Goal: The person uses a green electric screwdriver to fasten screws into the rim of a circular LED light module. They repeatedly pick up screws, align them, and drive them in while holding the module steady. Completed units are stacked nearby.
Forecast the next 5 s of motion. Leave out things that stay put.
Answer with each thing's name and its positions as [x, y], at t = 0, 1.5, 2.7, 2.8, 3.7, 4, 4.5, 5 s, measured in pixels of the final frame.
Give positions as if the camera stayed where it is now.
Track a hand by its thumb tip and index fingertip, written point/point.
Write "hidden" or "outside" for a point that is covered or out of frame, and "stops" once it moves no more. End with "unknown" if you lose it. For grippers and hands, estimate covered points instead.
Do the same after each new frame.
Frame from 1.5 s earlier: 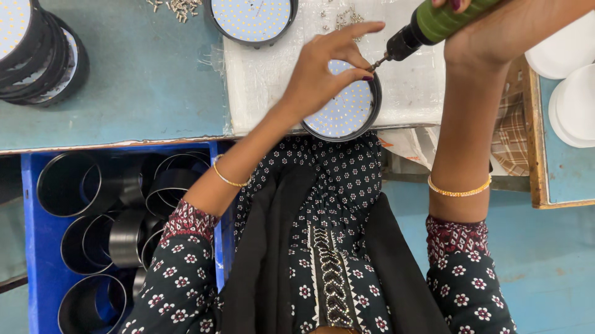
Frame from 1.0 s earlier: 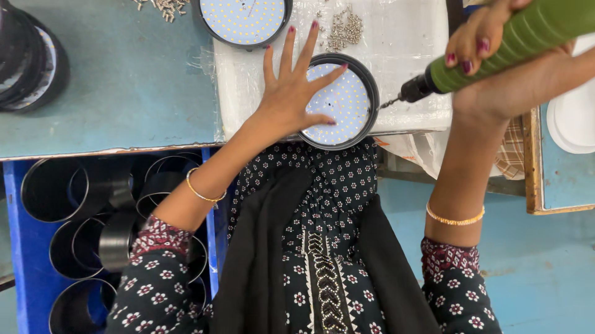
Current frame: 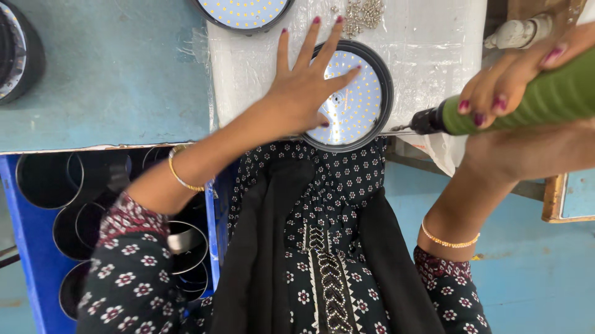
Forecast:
green electric screwdriver: [521, 100] hidden hidden hidden [516, 10] [514, 0] [525, 19] [527, 3]
small silver screw: [390, 130] hidden hidden hidden [366, 82] [366, 81] [375, 83] [374, 79]
left hand: [327, 130]/[357, 68] [329, 141]/[346, 68] [334, 134]/[341, 59] [336, 133]/[342, 59] [345, 134]/[347, 59] [348, 133]/[351, 53] [380, 95]/[376, 92] [364, 89]/[377, 64]
right hand: outside/[545, 77] [380, 95]/[378, 79] outside outside outside outside outside outside

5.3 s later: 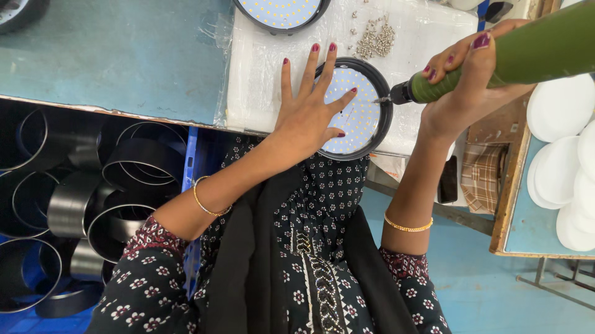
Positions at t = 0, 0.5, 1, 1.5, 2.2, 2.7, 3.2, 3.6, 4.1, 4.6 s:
green electric screwdriver: [507, 59] [497, 57] [502, 44] [503, 38] [504, 38] [509, 38] [510, 37] [526, 42] [555, 66] [536, 91]
left hand: [340, 137]/[355, 94] [341, 140]/[354, 96] [342, 135]/[356, 92] [342, 135]/[357, 93] [340, 133]/[354, 90] [339, 130]/[352, 88] [340, 131]/[352, 89] [339, 129]/[351, 89] [352, 15]/[354, 12] [366, 17]/[368, 2]
right hand: [484, 40]/[493, 36] [456, 42]/[466, 42] [464, 34]/[480, 28] [460, 33]/[478, 26] [464, 34]/[475, 24] [461, 33]/[468, 31] [463, 31]/[470, 27] [499, 24]/[500, 21] outside/[559, 46] outside/[534, 78]

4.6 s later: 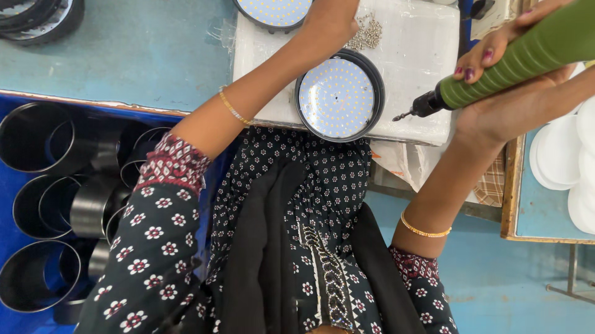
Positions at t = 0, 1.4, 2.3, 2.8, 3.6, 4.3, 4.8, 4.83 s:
green electric screwdriver: [516, 63] [492, 55] [489, 99] [470, 117] [463, 129] [468, 124] [461, 112] [460, 110]
small silver screw: hidden [382, 100] [366, 130] [358, 134] [353, 134] stops
left hand: [357, 21]/[357, 8] [379, 117]/[368, 106] [330, 138]/[356, 87] [334, 142]/[358, 89] [332, 138]/[356, 87] [334, 133]/[358, 83] stops
right hand: outside/[513, 52] outside/[510, 48] [588, 125]/[495, 83] [557, 169]/[462, 100] [524, 169]/[447, 110] [509, 160]/[442, 106] [517, 148]/[437, 97] [520, 146]/[437, 97]

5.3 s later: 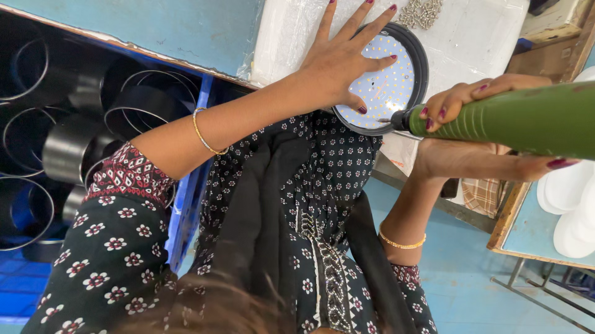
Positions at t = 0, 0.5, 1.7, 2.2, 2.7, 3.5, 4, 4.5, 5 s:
green electric screwdriver: [507, 119] [509, 120] [531, 110] [534, 108] [555, 109] [542, 70] [542, 70] [531, 58] [527, 52]
small silver screw: hidden hidden hidden hidden hidden [395, 89] [388, 87] [377, 83] [374, 78]
right hand: [575, 175]/[481, 102] [571, 175]/[483, 99] outside/[576, 82] outside/[567, 87] outside/[571, 89] outside/[592, 45] outside/[585, 34] outside/[569, 19] outside/[567, 16]

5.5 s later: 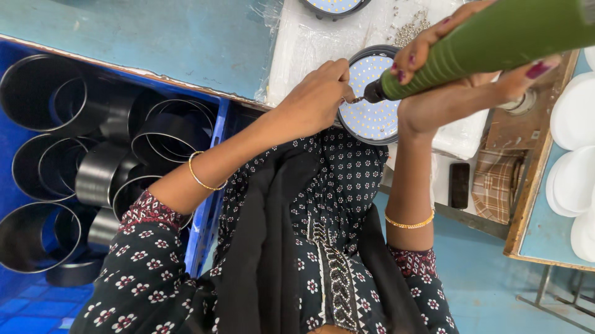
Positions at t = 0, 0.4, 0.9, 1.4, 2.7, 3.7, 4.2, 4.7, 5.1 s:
green electric screwdriver: [483, 45] [466, 42] [448, 43] [431, 41] [565, 54] [552, 26] [515, 17] outside outside
small silver screw: hidden hidden hidden hidden hidden [398, 76] [393, 63] [380, 62] [381, 62]
left hand: [343, 102]/[352, 101] [337, 103]/[347, 102] [349, 65]/[339, 58] [346, 62]/[336, 62] outside [403, 94]/[383, 84] [396, 74]/[394, 55] [351, 66]/[361, 50] [351, 67]/[364, 50]
right hand: [534, 87]/[442, 40] [524, 77]/[425, 41] [503, 69]/[417, 41] [491, 61]/[406, 40] outside/[541, 50] outside/[549, 20] outside/[544, 0] [557, 7]/outside [565, 10]/outside

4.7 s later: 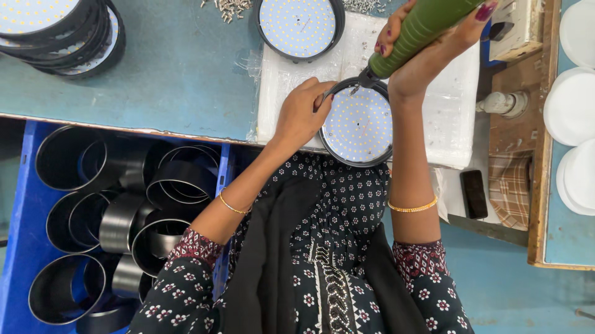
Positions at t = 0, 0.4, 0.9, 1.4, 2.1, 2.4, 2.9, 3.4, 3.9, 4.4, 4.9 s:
green electric screwdriver: [420, 28] [419, 30] [407, 38] [405, 34] [523, 50] [514, 53] [508, 63] [502, 67] [517, 121] [504, 128] [497, 165]
round LED module with black rim: [359, 122] [359, 125] [359, 127] [358, 124] [357, 124] [357, 125] [358, 128] [359, 128] [370, 111] [371, 114] [370, 119]
left hand: [332, 98]/[339, 83] [331, 99]/[340, 83] [329, 101]/[334, 87] [327, 99]/[331, 85] [335, 92]/[340, 81] [334, 93]/[340, 82] [335, 97]/[341, 85] [336, 96]/[343, 84] [344, 80]/[351, 70] [346, 81]/[352, 71] [347, 87]/[352, 76]
right hand: [487, 30]/[409, 19] [491, 33]/[404, 23] [468, 42]/[389, 29] [463, 36]/[386, 32] [477, 38]/[479, 49] [470, 44]/[473, 54] [466, 56]/[474, 61] [449, 64]/[458, 68] [470, 105]/[484, 101] [468, 110]/[480, 108] [449, 133]/[467, 134]

